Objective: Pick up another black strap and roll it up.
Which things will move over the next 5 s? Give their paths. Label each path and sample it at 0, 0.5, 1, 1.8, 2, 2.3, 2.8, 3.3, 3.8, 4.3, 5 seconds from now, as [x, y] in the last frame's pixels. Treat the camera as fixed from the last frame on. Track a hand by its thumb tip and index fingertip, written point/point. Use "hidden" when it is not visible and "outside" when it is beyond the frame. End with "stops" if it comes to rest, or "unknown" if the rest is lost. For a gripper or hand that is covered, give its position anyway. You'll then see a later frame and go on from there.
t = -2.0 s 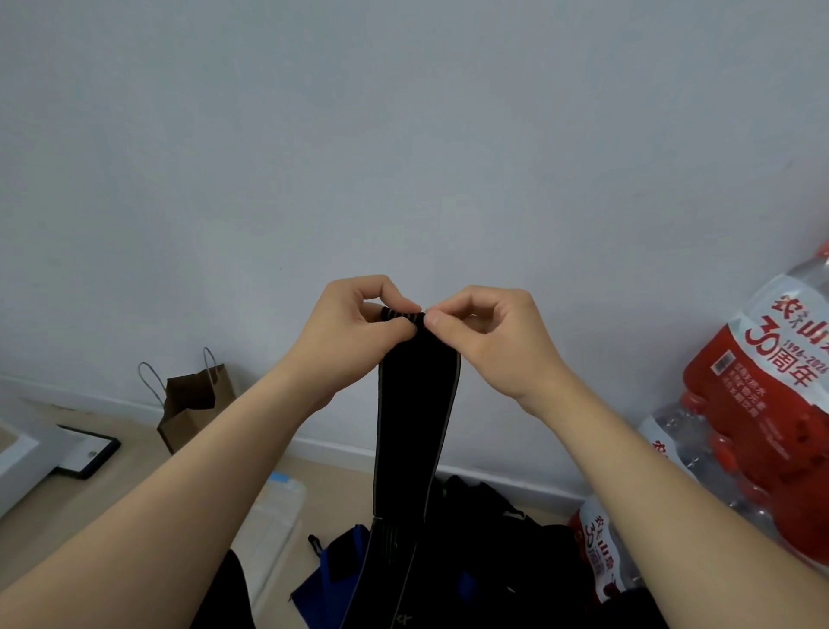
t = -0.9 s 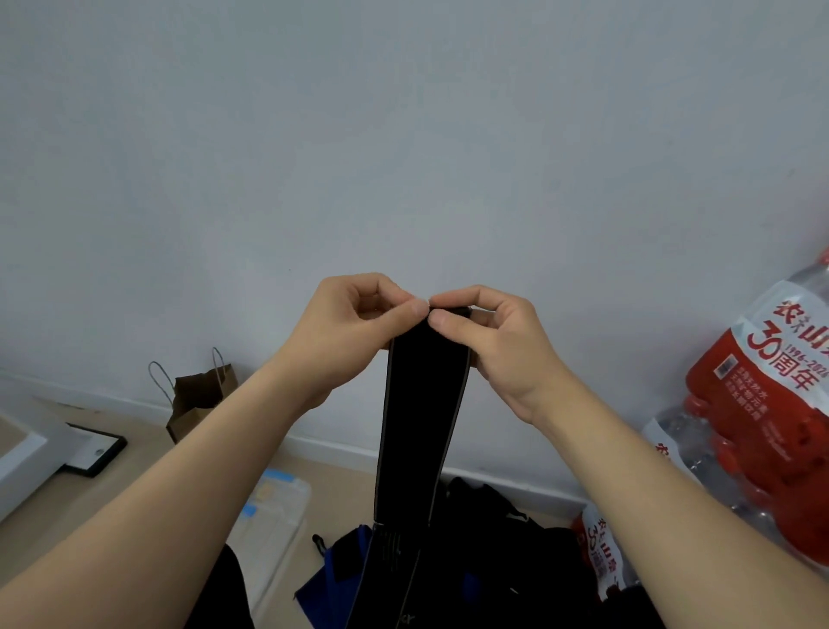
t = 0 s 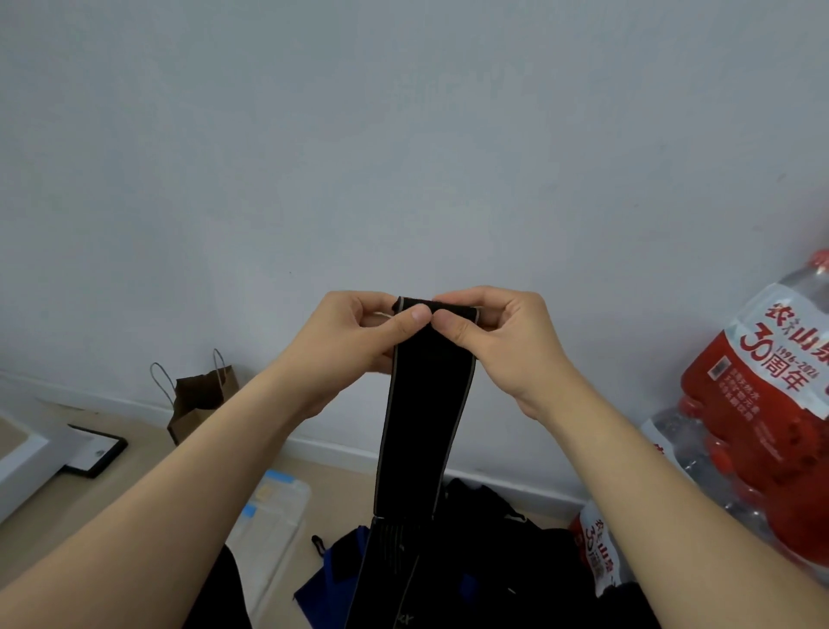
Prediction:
black strap with grey edges: [417, 438] [416, 442] [407, 436] [409, 437] [415, 438] [422, 438] [406, 434] [410, 436] [421, 419] [426, 422] [415, 401]
left hand: [422, 311]/[428, 321] [416, 311]/[429, 307] [401, 301]/[415, 299] [415, 306]/[419, 322] [410, 301]/[423, 307] [422, 298]/[442, 327] [411, 294]/[417, 315] [420, 317]/[419, 316] [418, 320]/[427, 311] [410, 326]/[420, 322] [405, 306]/[413, 312]
right hand: [437, 320]/[436, 305] [439, 313]/[432, 314] [442, 294]/[427, 311] [435, 303]/[435, 316] [434, 295]/[432, 303] [442, 293]/[439, 297] [424, 305]/[430, 308] [440, 293]/[443, 310] [442, 290]/[440, 314] [429, 306]/[438, 327] [415, 317]/[434, 304]

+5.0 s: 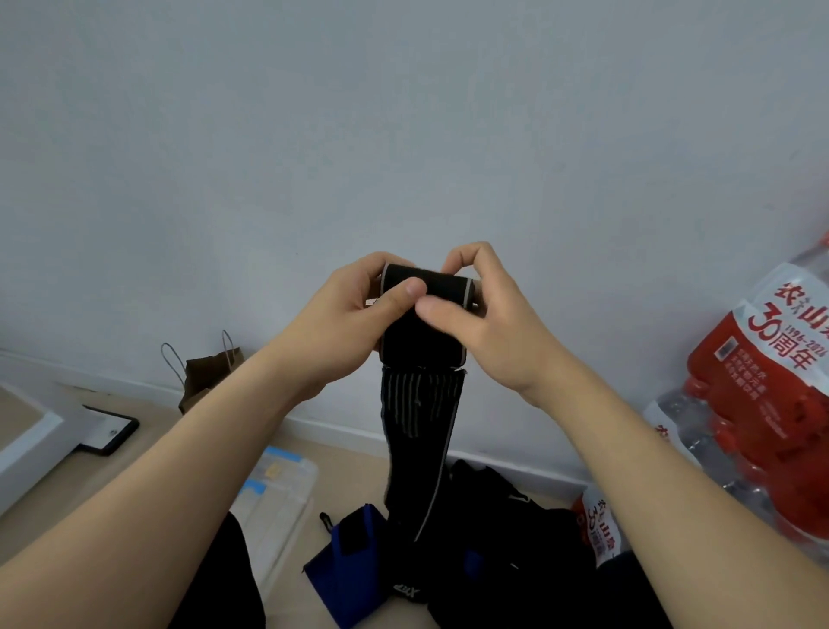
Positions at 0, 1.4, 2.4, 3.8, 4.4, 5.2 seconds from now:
black strap with grey edges: [422, 376] [408, 357] [417, 371] [414, 355] [446, 353] [439, 333]
left hand: [413, 282]/[420, 289] [407, 290]/[434, 292] [433, 299]/[432, 281] [416, 310]/[410, 276] [378, 309]/[406, 299] [423, 356]/[410, 304]
right hand: [423, 293]/[442, 281] [433, 293]/[442, 274] [437, 285]/[442, 292] [435, 281]/[418, 287] [447, 297]/[432, 267] [473, 333]/[456, 302]

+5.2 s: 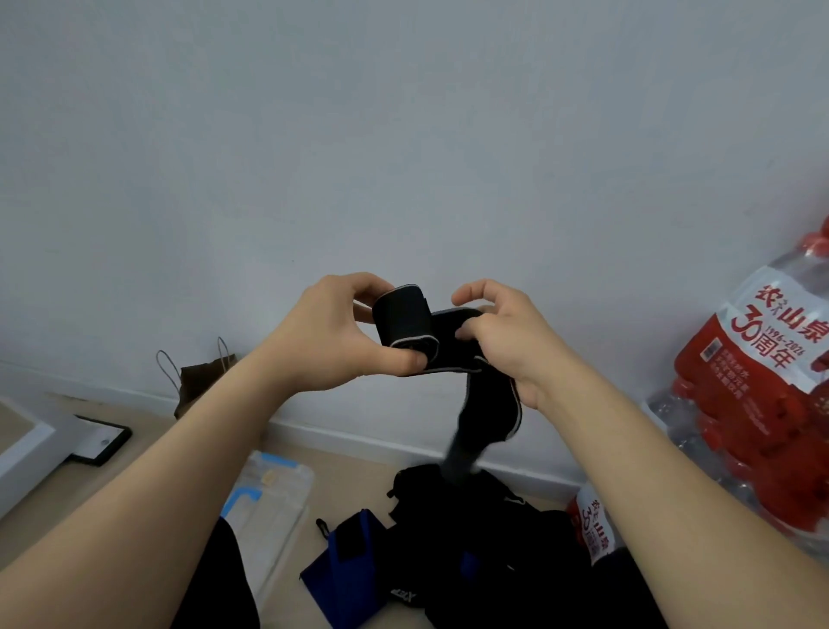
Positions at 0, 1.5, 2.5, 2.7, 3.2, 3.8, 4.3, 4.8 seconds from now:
black strap with grey edges: [434, 337] [431, 344] [443, 327] [435, 325] [439, 303] [424, 309] [403, 303] [420, 292]
left hand: [419, 359]/[406, 309] [414, 323]/[434, 292] [450, 341]/[437, 323] [440, 348]/[433, 326] [426, 299]/[417, 288] [420, 328]/[415, 308] [402, 327]/[408, 282] [400, 278]/[414, 261]
right hand: [467, 337]/[450, 307] [426, 314]/[448, 295] [468, 291]/[454, 310] [449, 302]/[436, 320] [458, 288]/[445, 270] [442, 304]/[433, 309] [432, 295]/[422, 298] [432, 315]/[452, 271]

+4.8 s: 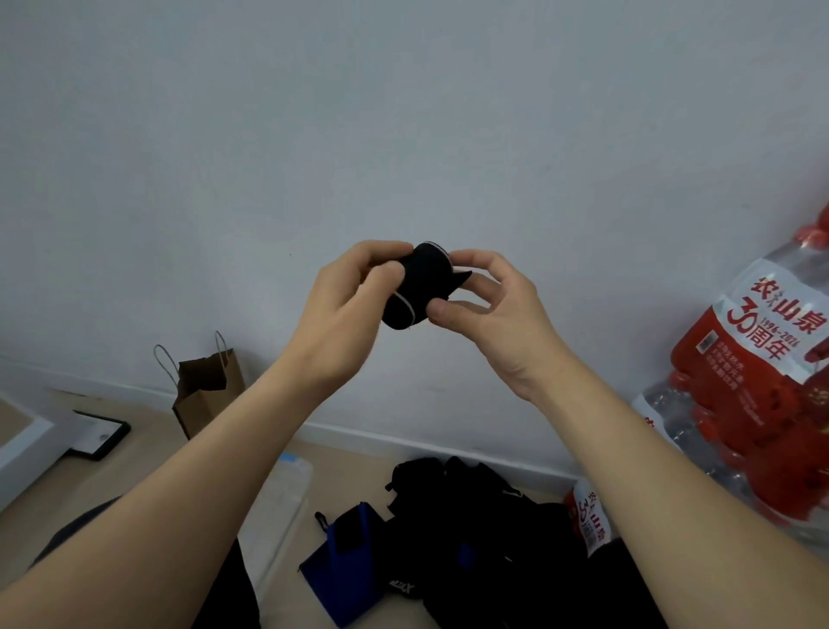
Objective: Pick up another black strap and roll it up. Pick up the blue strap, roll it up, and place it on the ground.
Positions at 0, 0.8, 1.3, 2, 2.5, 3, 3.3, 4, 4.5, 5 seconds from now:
black strap with grey edges: [417, 284] [386, 292] [387, 296] [389, 318] [393, 317] [397, 320] [396, 325] [327, 608] outside outside
left hand: [397, 269]/[411, 253] [409, 303]/[416, 296] [415, 298]/[414, 283] [403, 291]/[405, 308] [397, 298]/[402, 290] [433, 312]/[409, 303] [438, 327]/[406, 312] outside [230, 586]/[229, 595] [269, 572]/[268, 579]
right hand: [429, 307]/[449, 263] [439, 303]/[426, 309] [440, 303]/[445, 287] [435, 304]/[435, 310] [476, 295]/[480, 320] [392, 358]/[393, 316] [392, 371]/[380, 342] outside/[315, 610] outside [330, 613]/[367, 562]

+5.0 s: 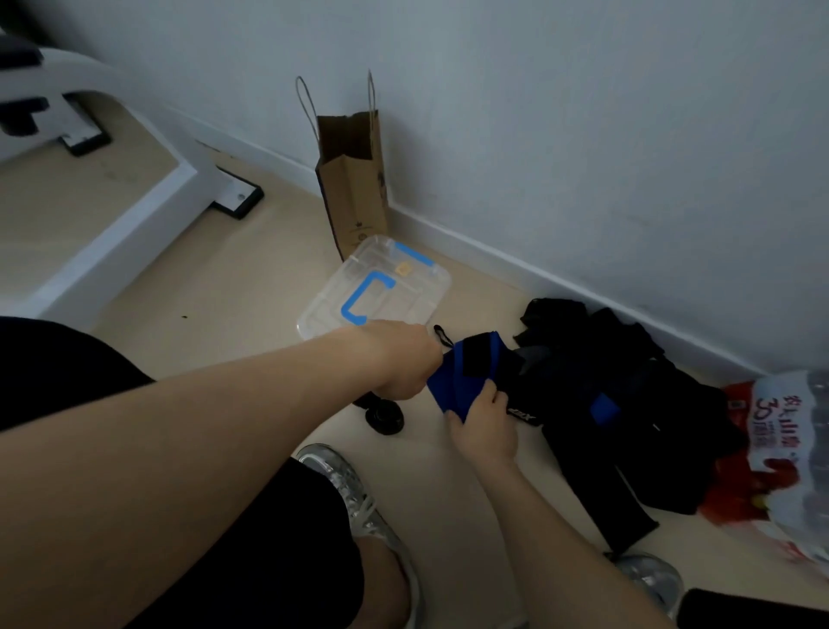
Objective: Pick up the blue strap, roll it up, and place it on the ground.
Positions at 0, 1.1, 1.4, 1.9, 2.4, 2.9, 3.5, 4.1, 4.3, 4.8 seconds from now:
blue strap with black tab: [468, 372] [608, 434] [537, 528] [502, 553] [530, 525] [564, 475] [543, 557] [550, 533] [534, 504] [737, 510]
blue strap with black tab: [604, 409] [604, 409] [604, 409] hidden hidden hidden hidden hidden [624, 442] [649, 502]
black fabric wrap: hidden hidden hidden [591, 450] [598, 471] [635, 513] [634, 498] [640, 492] [711, 489] [704, 445]
left hand: [417, 368]/[412, 372] [620, 341]/[581, 395] [535, 470]/[503, 461] [526, 553]/[539, 506] [540, 502]/[545, 476] [544, 433]/[555, 424] [623, 501]/[574, 452] [587, 440]/[569, 458] [577, 405]/[558, 420] [826, 376]/[819, 360]
right hand: [451, 411]/[491, 381] [620, 402]/[620, 355] [531, 600]/[528, 495] [575, 458]/[602, 451] [598, 480]/[602, 474] [680, 538]/[678, 535] [618, 493]/[615, 475] [668, 506]/[663, 474] [746, 532]/[763, 505] [665, 464]/[736, 406]

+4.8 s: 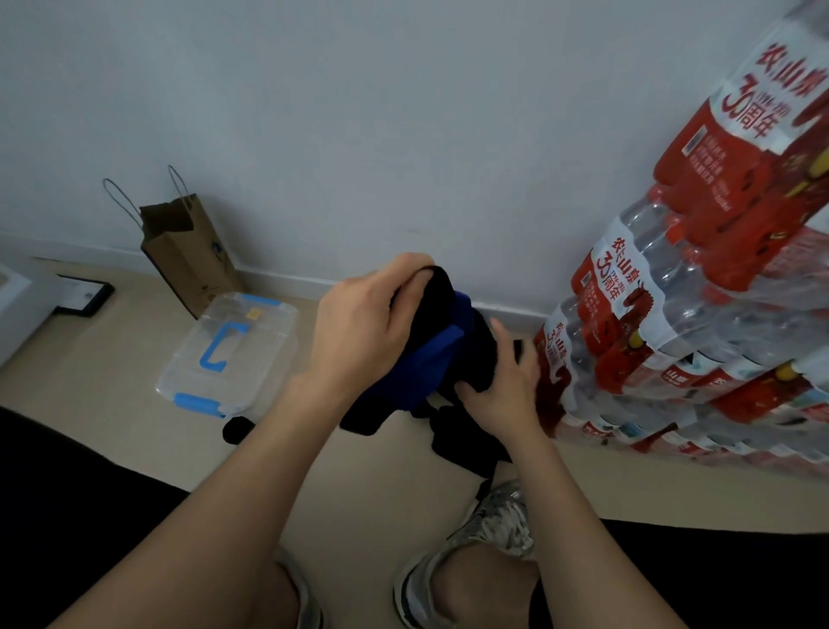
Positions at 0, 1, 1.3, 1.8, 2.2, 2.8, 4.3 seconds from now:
blue strap with black tab: [414, 363] [379, 430] [375, 453] [337, 422] [376, 358] [371, 338] [378, 335]
blue strap with black tab: [446, 413] [478, 515] [456, 518] [437, 500] [408, 490] stops
left hand: [417, 269]/[426, 264] [386, 342]/[384, 358] [398, 358]/[393, 367] [368, 333]/[358, 342] [360, 314]/[367, 329] [360, 307]/[361, 296] [383, 314]/[393, 312]
right hand: [458, 386]/[487, 329] [399, 420]/[385, 415] [389, 375]/[365, 385] [411, 404]/[396, 412] [396, 346]/[398, 361] [394, 379]/[389, 386] [363, 366]/[421, 299]

